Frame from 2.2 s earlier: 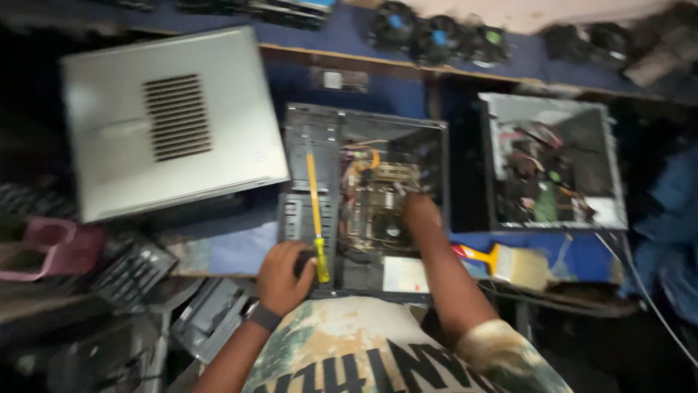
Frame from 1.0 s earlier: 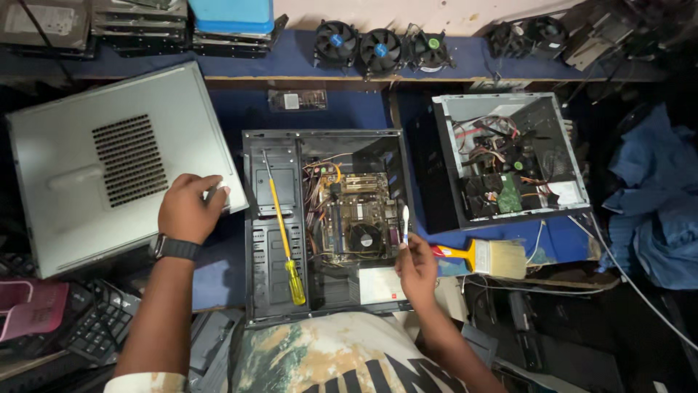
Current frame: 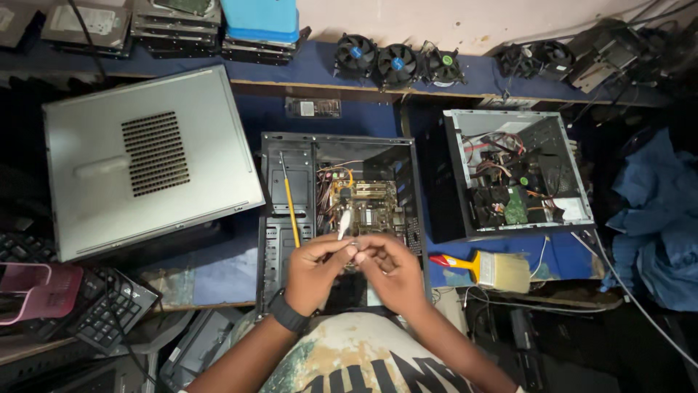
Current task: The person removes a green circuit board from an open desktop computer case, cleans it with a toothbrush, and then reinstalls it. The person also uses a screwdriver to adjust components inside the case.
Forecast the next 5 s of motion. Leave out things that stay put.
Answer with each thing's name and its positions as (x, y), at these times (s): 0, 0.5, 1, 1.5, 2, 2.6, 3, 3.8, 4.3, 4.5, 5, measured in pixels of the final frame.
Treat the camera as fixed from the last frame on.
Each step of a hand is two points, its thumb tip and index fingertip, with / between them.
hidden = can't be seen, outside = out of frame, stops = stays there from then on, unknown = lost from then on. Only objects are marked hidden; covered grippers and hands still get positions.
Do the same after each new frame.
white toothbrush: (338, 247) (345, 261) (330, 253) (285, 275) (284, 274) (284, 273) (283, 273) (285, 275) (333, 268) (359, 266) (381, 227)
silver coin cell battery: (353, 247) (374, 243) (384, 249) hidden hidden hidden hidden (368, 202) stops
left hand: (349, 250)/(352, 243) (345, 270)/(348, 245) (336, 261)/(336, 240) (291, 270)/(292, 254) (290, 270)/(290, 253) (291, 267)/(292, 250) (290, 267)/(290, 250) (287, 266)/(290, 251) (324, 257)/(331, 253) (349, 259)/(350, 248) (305, 270)/(296, 257)
right hand: (360, 259)/(357, 245) (387, 245)/(384, 244) (394, 251)/(392, 253) (390, 197)/(388, 191) (368, 200)/(372, 199) (371, 199)/(372, 197) (371, 201)/(380, 194) (387, 196)/(385, 196) (348, 301)/(342, 288) (367, 287)/(358, 274) (392, 240)/(385, 231)

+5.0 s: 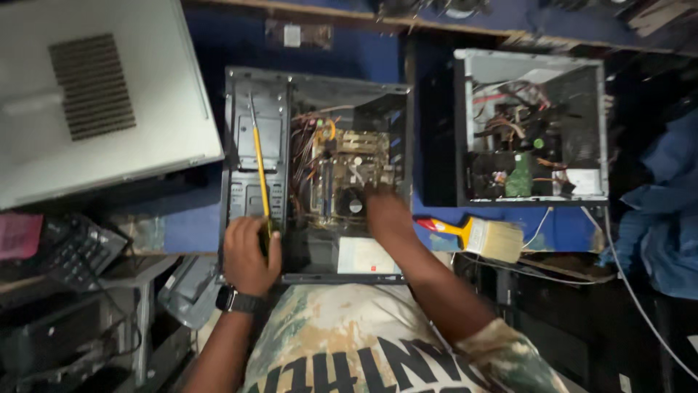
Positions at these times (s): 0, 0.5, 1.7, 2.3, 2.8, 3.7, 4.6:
long yellow screwdriver: (263, 181) (263, 181) (263, 181) (265, 183) (314, 217) (398, 206) (351, 123)
white toothbrush: (368, 191) (371, 189) (435, 185) hidden hidden hidden hidden
left hand: (273, 235)/(263, 220) (269, 231)/(257, 219) (278, 237)/(266, 224) (269, 230)/(263, 216) (321, 261)/(306, 215) (324, 231)/(329, 211) (264, 223)/(263, 211)
right hand: (377, 207)/(371, 196) (372, 207)/(363, 195) (426, 207)/(436, 186) (416, 221)/(416, 203) (403, 260)/(409, 237) (416, 234)/(424, 223) (359, 120)/(364, 116)

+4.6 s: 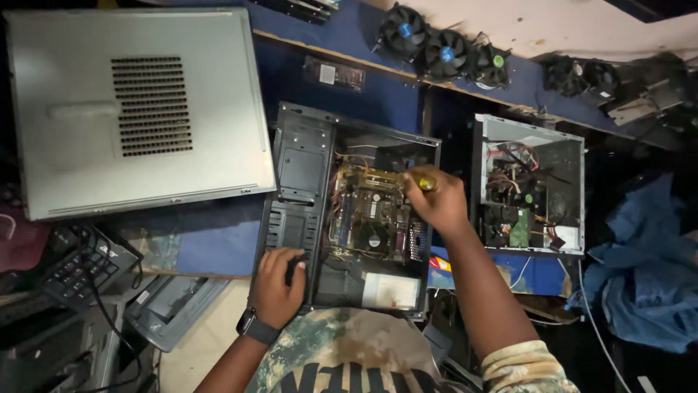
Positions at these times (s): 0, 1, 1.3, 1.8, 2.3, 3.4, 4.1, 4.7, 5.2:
long yellow screwdriver: (395, 177) (390, 176) (390, 177) (400, 163) (387, 165) (381, 160) (388, 166) (388, 142) (397, 147)
left hand: (299, 264)/(300, 252) (300, 261)/(299, 248) (300, 260)/(299, 248) (303, 260)/(302, 247) (303, 262)/(302, 248) (303, 262)/(302, 249) (309, 257)/(308, 243) (389, 173)/(389, 150) (390, 165)/(387, 154)
right hand: (406, 178)/(409, 173) (406, 177)/(407, 173) (404, 177)/(406, 174) (406, 164)/(407, 154) (399, 169)/(408, 164) (397, 169)/(404, 157) (401, 167)/(405, 163) (399, 120)/(403, 115) (405, 125)/(402, 138)

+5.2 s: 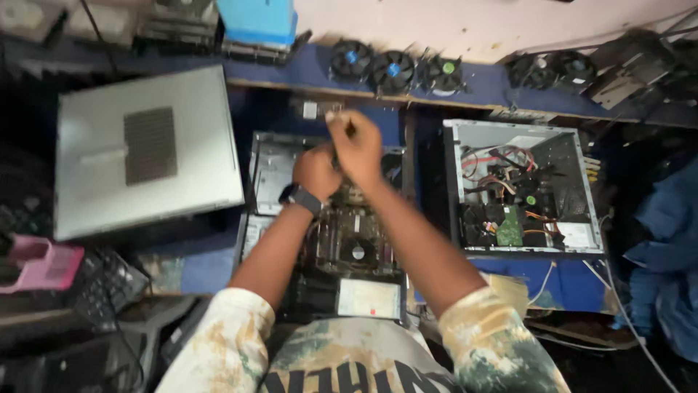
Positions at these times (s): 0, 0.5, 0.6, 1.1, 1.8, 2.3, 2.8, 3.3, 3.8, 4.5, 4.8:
long yellow screwdriver: (341, 144) (331, 168) (332, 170) (333, 166) (334, 161) (332, 158) (335, 168) (334, 159) (332, 163) (330, 174) (333, 172)
left hand: (344, 162)/(339, 154) (346, 174)/(340, 165) (345, 177)/(340, 172) (340, 163)/(333, 152) (334, 165)/(338, 154) (335, 160)/(338, 150) (330, 162)/(335, 154) (335, 174)/(334, 158) (335, 170)/(332, 158) (331, 173)/(332, 167) (336, 177)/(334, 170)
right hand: (331, 118)/(334, 130) (324, 149)/(344, 170) (323, 146)/(348, 170) (313, 143)/(318, 139) (330, 156)/(330, 139) (333, 158)/(331, 136) (325, 164)/(337, 158) (329, 164)/(335, 145) (321, 170)/(338, 157) (331, 170)/(333, 157) (330, 176)/(336, 162)

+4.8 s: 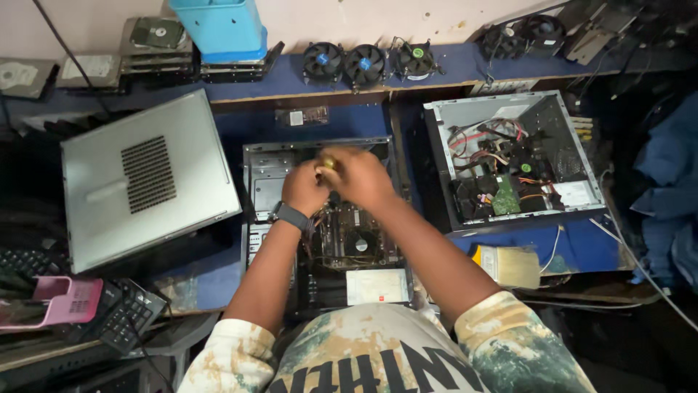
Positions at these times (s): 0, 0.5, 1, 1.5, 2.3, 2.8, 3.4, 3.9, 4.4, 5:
long yellow screwdriver: (326, 171) (372, 192) (408, 182) (394, 178) (394, 182) (393, 183) (392, 184) (394, 185) (396, 192) (399, 205)
left hand: (330, 176)/(328, 170) (315, 238)/(308, 221) (286, 272)/(281, 262) stops
right hand: (322, 175)/(326, 161) (381, 195)/(384, 184) (416, 180)/(419, 175) (400, 178)/(405, 172) (397, 182)/(404, 175) (397, 184)/(403, 176) (395, 184)/(402, 175) (396, 187)/(403, 177) (401, 197)/(407, 185) (403, 217)/(409, 202)

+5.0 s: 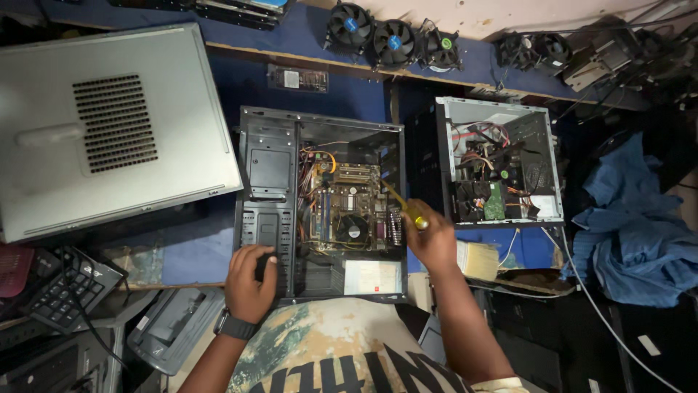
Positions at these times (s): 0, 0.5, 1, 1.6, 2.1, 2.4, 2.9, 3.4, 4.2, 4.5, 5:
long yellow screwdriver: (402, 203) (398, 209) (398, 218) stops
right hand: (405, 215)/(414, 202) (401, 226)/(409, 211) (398, 235)/(407, 220) stops

